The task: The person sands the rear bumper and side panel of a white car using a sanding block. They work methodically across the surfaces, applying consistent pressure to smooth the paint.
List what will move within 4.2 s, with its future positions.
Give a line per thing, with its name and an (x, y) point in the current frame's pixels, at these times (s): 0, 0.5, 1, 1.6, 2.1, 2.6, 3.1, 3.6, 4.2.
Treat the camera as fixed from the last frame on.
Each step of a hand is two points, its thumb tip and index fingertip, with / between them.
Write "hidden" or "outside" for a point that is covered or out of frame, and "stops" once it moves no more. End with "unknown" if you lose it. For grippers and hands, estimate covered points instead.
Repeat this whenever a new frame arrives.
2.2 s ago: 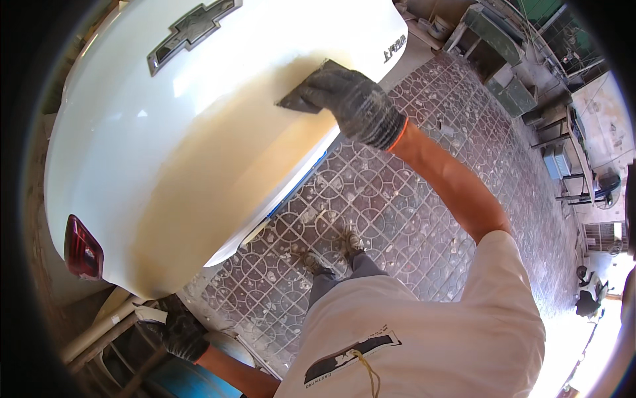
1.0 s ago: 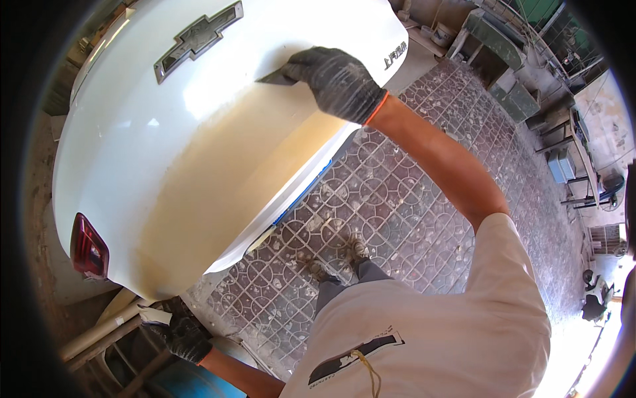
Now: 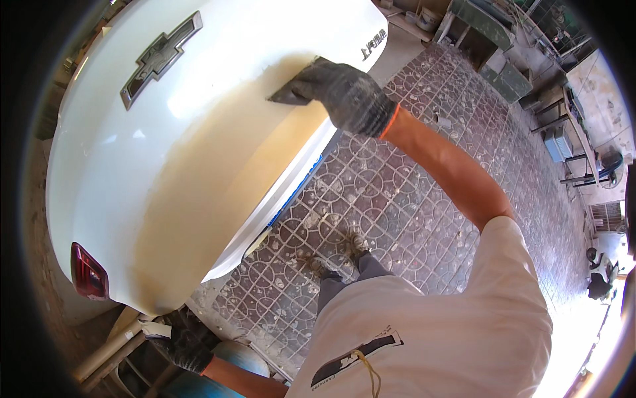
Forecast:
dark metal putty spreader: (297, 86) (320, 121) (316, 199) (263, 71) (305, 110) (256, 89) (280, 70) (316, 97) (287, 95)
shiny metal scraper with a blob of filler: (155, 328) (203, 309) (257, 204) (243, 247) (233, 258) (234, 254) (234, 255) (231, 261) (230, 261)
left hand: (163, 321)/(144, 315) (190, 317)/(184, 310) (237, 232)/(229, 224) (225, 266)/(222, 246) (217, 263)/(210, 248) (210, 268)/(210, 249) (218, 259)/(212, 244) (212, 270)/(211, 248) (208, 269)/(207, 248)
right hand: (319, 95)/(294, 85) (361, 140)/(324, 119) (335, 232)/(307, 222) (289, 72)/(265, 69) (315, 122)/(296, 118) (270, 93)/(256, 85) (307, 68)/(284, 65) (328, 105)/(305, 95) (310, 102)/(288, 93)

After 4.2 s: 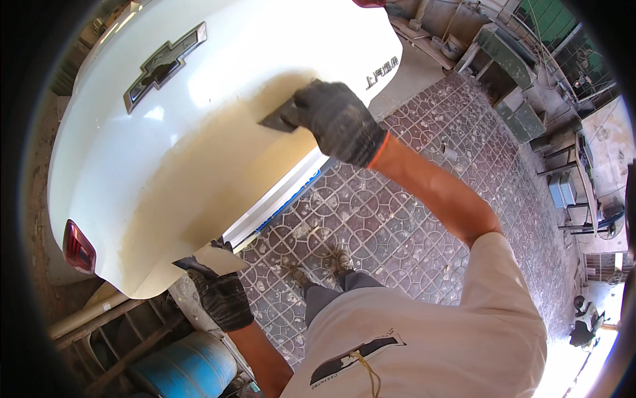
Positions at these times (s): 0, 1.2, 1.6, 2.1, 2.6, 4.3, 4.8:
dark metal putty spreader: (287, 112) (328, 126) (288, 81) (334, 111) (285, 107) (340, 127) (330, 141)
shiny metal scraper with a blob of filler: (211, 262) (205, 266) (206, 265) (207, 263) (205, 263) (189, 283) (185, 285)
left hand: (189, 266)/(191, 246) (210, 250)/(200, 254) (210, 248)/(205, 251) (210, 255)/(198, 248) (189, 260)/(188, 242) (185, 270)/(189, 263) (184, 271)/(180, 263)
right hand: (309, 123)/(289, 110) (340, 134)/(324, 122) (317, 76)/(291, 74) (349, 118)/(330, 110) (316, 107)/(287, 101) (349, 133)/(336, 123) (338, 147)/(327, 136)

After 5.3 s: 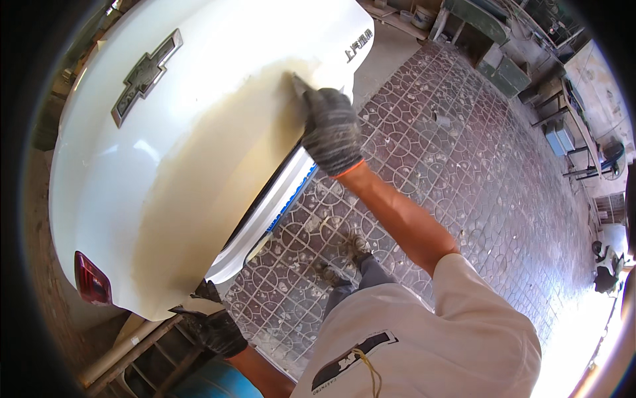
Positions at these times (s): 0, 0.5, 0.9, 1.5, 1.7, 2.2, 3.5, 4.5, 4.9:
dark metal putty spreader: (302, 89) (327, 84) (306, 83) (247, 161) (224, 196) (315, 102) (272, 132) (211, 224) (274, 247)
shiny metal scraper with a blob of filler: (198, 306) (201, 304) (201, 311) (201, 311) (202, 311) (197, 311) (199, 309) (200, 302) (267, 290)
left hand: (184, 307)/(178, 290) (177, 291)/(175, 277) (195, 297)/(187, 284) (191, 296)/(186, 281) (203, 289)/(185, 284) (178, 308)/(179, 290) (185, 299)/(174, 283) (182, 298)/(176, 275) (232, 292)/(238, 281)
right hand: (309, 116)/(310, 94) (319, 115)/(319, 99) (310, 111)/(313, 90) (256, 192)/(257, 158) (236, 225)/(232, 191) (336, 122)/(321, 96) (280, 157)/(278, 136) (231, 245)/(223, 219) (294, 258)/(282, 236)

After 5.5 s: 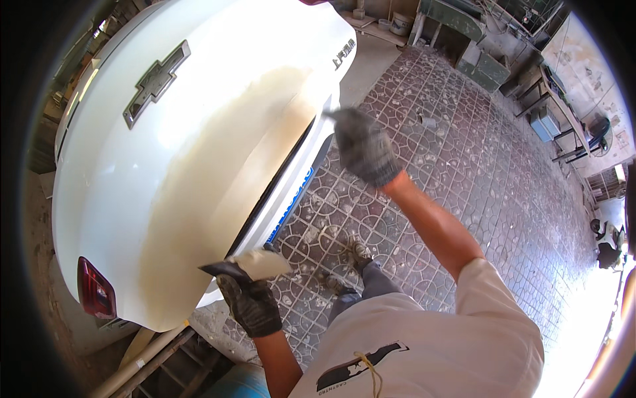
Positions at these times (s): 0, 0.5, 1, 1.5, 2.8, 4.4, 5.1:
dark metal putty spreader: (332, 115) (291, 112) (250, 277) (328, 71) (348, 76) (363, 216) (445, 99)
shiny metal scraper with a blob of filler: (248, 267) (222, 292) (243, 294) (234, 296) (229, 306) (308, 233) (437, 81)
left hand: (222, 277)/(225, 258) (205, 300)/(204, 286) (216, 304)/(214, 292) (215, 303)/(210, 285) (205, 308)/(212, 279) (272, 233)/(270, 223) (433, 79)/(429, 82)
right hand: (333, 133)/(327, 114) (309, 125)/(296, 117) (270, 279)/(244, 268) (340, 81)/(336, 70) (351, 87)/(348, 76) (387, 224)/(376, 205) (448, 100)/(447, 102)

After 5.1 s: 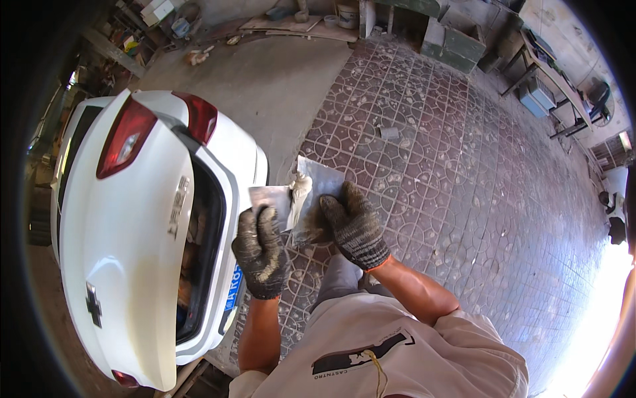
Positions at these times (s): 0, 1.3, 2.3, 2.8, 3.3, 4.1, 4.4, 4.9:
dark metal putty spreader: (320, 197) (209, 19) (195, 49) (164, 76) (154, 89) (142, 93) (142, 94) (153, 106)
shiny metal scraper with a blob of filler: (277, 204) (197, 39) (157, 92) (184, 85) (190, 92) (194, 96) (197, 96) (201, 95)
left hand: (265, 210)/(265, 214) (196, 49)/(187, 45) (152, 92)/(152, 97) (181, 88)/(182, 92) (190, 93)/(190, 97) (196, 93)/(196, 99) (198, 91)/(198, 97) (206, 92)/(201, 93)
right hand: (323, 199)/(328, 196) (220, 22)/(206, 19) (193, 46)/(193, 49) (162, 76)/(160, 80) (154, 87)/(151, 89) (145, 94)/(142, 92) (146, 96)/(143, 94) (158, 107)/(155, 106)

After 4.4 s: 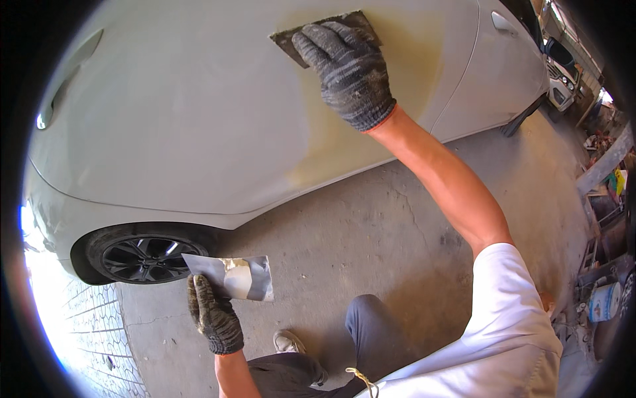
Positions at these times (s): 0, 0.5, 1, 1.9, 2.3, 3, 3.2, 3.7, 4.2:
dark metal putty spreader: (323, 37) (330, 113) (326, 153) (311, 45) (318, 121) (324, 159) (327, 167) (322, 172) (307, 230)
shiny metal scraper with a blob of filler: (232, 277) (218, 286) (217, 311) (244, 263) (242, 266) (239, 277) (238, 274) (269, 257) (282, 253)
left hand: (194, 283)/(193, 270) (201, 300)/(182, 283) (194, 319)/(180, 305) (210, 269)/(211, 258) (207, 272)/(206, 261) (203, 281)/(207, 269) (205, 280)/(207, 268) (241, 268)/(237, 251) (251, 257)/(253, 248)
right hand: (321, 65)/(302, 41) (323, 139)/(309, 118) (322, 169)/(311, 154) (315, 65)/(294, 44) (317, 144)/(298, 123) (322, 178)/(308, 161) (324, 185)/(312, 169) (338, 183)/(335, 165) (332, 240)/(321, 220)

